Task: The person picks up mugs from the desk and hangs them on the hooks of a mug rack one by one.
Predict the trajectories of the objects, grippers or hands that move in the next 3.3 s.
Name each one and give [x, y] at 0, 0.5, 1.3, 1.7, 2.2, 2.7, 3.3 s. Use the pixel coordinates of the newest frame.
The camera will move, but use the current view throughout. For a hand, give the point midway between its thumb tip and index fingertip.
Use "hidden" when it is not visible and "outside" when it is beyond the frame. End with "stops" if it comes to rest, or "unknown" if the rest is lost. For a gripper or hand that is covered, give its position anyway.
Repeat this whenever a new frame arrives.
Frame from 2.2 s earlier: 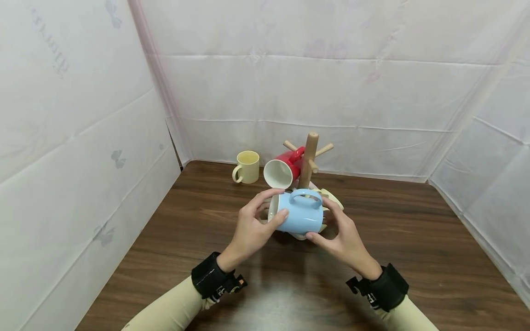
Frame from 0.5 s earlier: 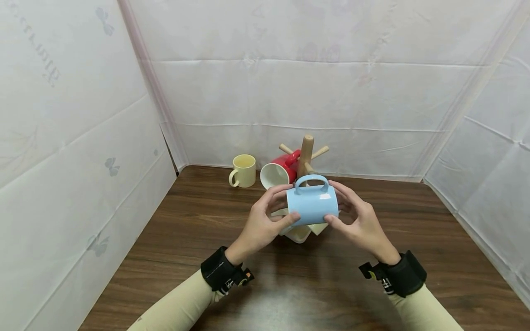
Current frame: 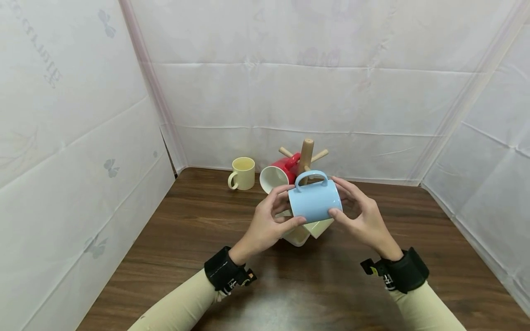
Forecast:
left hand: [292, 204] [293, 201] [293, 197] [293, 196] [293, 196] [289, 194] [284, 189]
right hand: [327, 196] [328, 192] [325, 187] [324, 184] [324, 184] [322, 186] [326, 182]

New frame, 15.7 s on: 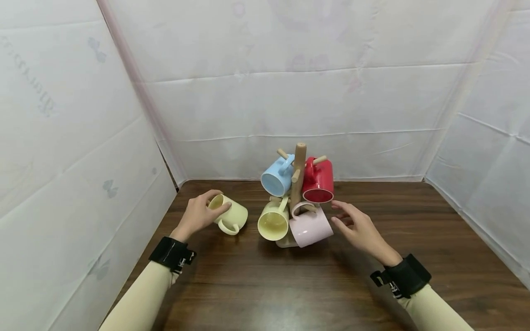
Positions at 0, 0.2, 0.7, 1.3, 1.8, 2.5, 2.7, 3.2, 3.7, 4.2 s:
pale yellow mug: [229, 213] [230, 214] [235, 217] [244, 220] [250, 217] [264, 221] [271, 223] [282, 226] [285, 225] [292, 217]
left hand: [219, 199] [217, 202] [216, 204] [224, 206] [228, 203] [241, 206] [249, 208] [261, 210] [264, 210] [265, 211]
right hand: [326, 213] [325, 216] [322, 222] [310, 223] [296, 225] [281, 230] [282, 233] [286, 233] [289, 231] [297, 222]

